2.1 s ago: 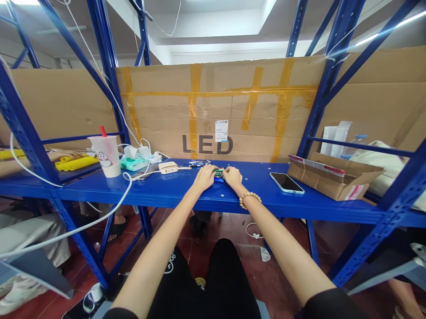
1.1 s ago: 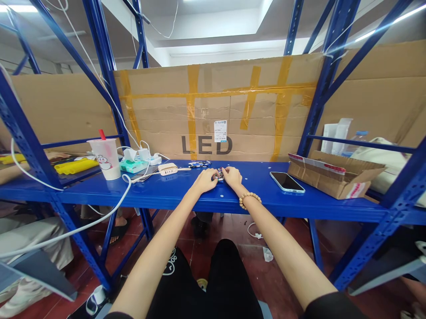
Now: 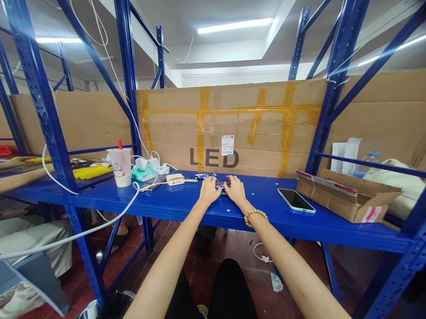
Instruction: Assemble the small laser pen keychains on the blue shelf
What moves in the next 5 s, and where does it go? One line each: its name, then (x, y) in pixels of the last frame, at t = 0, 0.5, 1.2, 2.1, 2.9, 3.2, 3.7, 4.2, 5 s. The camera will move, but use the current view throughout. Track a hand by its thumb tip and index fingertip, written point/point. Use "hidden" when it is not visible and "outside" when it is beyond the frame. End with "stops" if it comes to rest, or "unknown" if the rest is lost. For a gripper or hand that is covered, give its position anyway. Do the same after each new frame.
black laser pen keychain: hidden hidden hidden hidden (217, 173) (223, 180) stops
left hand: (219, 186)/(219, 183) (217, 185)/(213, 176) (214, 178)/(212, 174) (209, 180)/(207, 176) (216, 173)/(222, 170) (217, 177)/(222, 173) (219, 176)/(222, 178) stops
right hand: (226, 182)/(225, 177) (225, 182)/(232, 173) (226, 183)/(227, 177) (226, 182)/(229, 178) (230, 174)/(225, 171) (221, 182)/(219, 176) (223, 181)/(221, 183) (221, 182)/(219, 178) (225, 179)/(222, 180)

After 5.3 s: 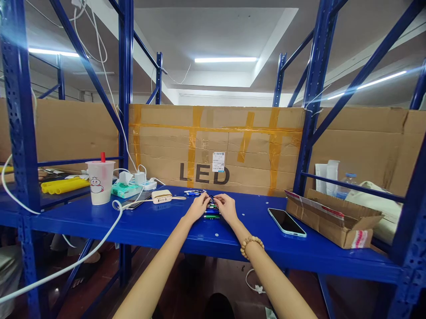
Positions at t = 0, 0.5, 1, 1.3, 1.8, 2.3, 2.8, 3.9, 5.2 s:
black laser pen keychain: (211, 199) (210, 200) (210, 201) (211, 201) (211, 204) (210, 203) (212, 202) (230, 203) (214, 204)
right hand: (215, 198)/(213, 199) (214, 201)/(212, 201) (211, 203)/(209, 200) (209, 203)/(208, 199) (210, 205)/(210, 209) (211, 204)/(211, 209) (214, 199)/(214, 207) (229, 202)/(232, 203) (215, 199)/(215, 200)

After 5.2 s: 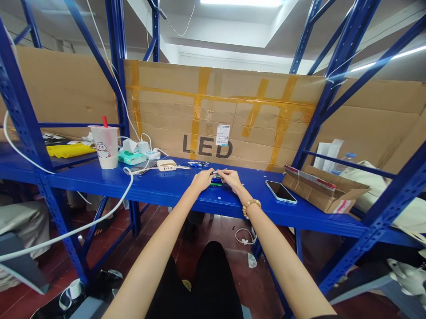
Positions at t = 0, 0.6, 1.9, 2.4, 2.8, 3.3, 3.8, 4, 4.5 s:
black laser pen keychain: (217, 174) (225, 176) (232, 167) (233, 175) hidden hidden hidden hidden hidden
left hand: (215, 174)/(215, 172) (214, 175)/(215, 174) (217, 182)/(215, 176) (214, 183)/(214, 176) (213, 178)/(213, 175) (211, 176)/(211, 175) (204, 171)/(202, 170) (206, 171)/(203, 171) (207, 172)/(204, 171)
right hand: (219, 169)/(218, 170) (226, 172)/(226, 172) (230, 170)/(232, 170) (233, 174)/(236, 173) (229, 176)/(233, 174) (224, 175)/(227, 174) (229, 174)/(235, 174) (227, 176)/(232, 175) (226, 176)/(231, 174)

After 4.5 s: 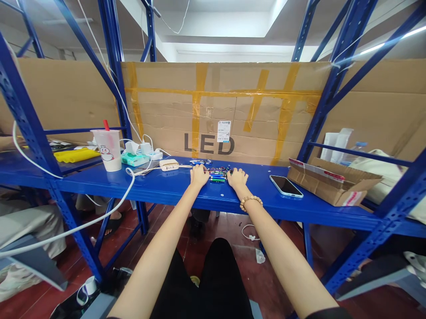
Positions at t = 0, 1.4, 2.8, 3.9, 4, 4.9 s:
blue laser pen keychain: hidden hidden hidden (200, 165) (204, 165) (211, 168)
left hand: (209, 170)/(206, 169) (202, 167)/(200, 163) (198, 163)/(195, 159) (206, 162)/(203, 160) (209, 163)/(208, 162) (212, 167)/(216, 165)
right hand: (229, 173)/(234, 170) (230, 169)/(232, 169) (229, 170)/(232, 168) (220, 167)/(219, 174) (222, 165)/(219, 172) (223, 161)/(220, 163)

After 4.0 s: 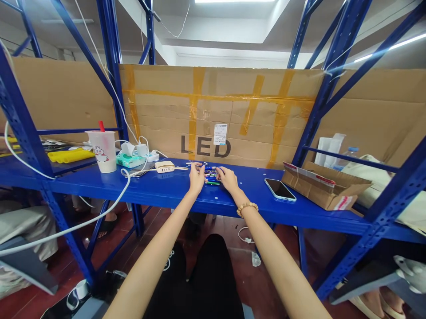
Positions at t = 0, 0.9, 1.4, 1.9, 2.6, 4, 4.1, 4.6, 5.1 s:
blue laser pen keychain: (199, 167) (206, 170) (210, 171) (207, 173) (209, 177) (207, 175) stops
left hand: (204, 166)/(203, 164) (207, 170)/(211, 168) (211, 171)/(213, 171) (209, 171)/(208, 175) (206, 174)/(202, 174) (208, 171)/(207, 173) (209, 171)/(207, 173) (208, 172)/(210, 175) (206, 171)/(208, 170)
right hand: (217, 168)/(215, 174) (218, 164)/(215, 166) (214, 168)/(210, 166) (209, 173)/(209, 172) (206, 178)/(204, 172) (210, 176)/(208, 174) (210, 177)/(208, 176) (212, 174)/(210, 175) (211, 174)/(209, 172)

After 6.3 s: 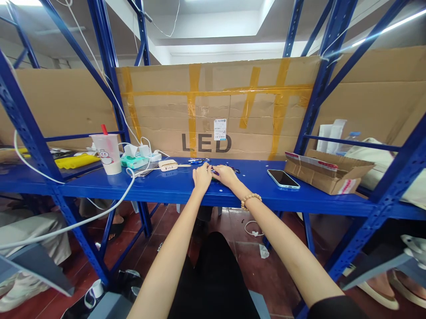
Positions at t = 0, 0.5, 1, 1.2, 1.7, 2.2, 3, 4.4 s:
right hand: (211, 173)/(212, 170) (212, 169)/(213, 170) (213, 167)/(214, 167) (214, 166)/(215, 166) (216, 164)/(217, 166) (230, 162)/(230, 163) (218, 162)/(219, 167) (216, 163)/(217, 166)

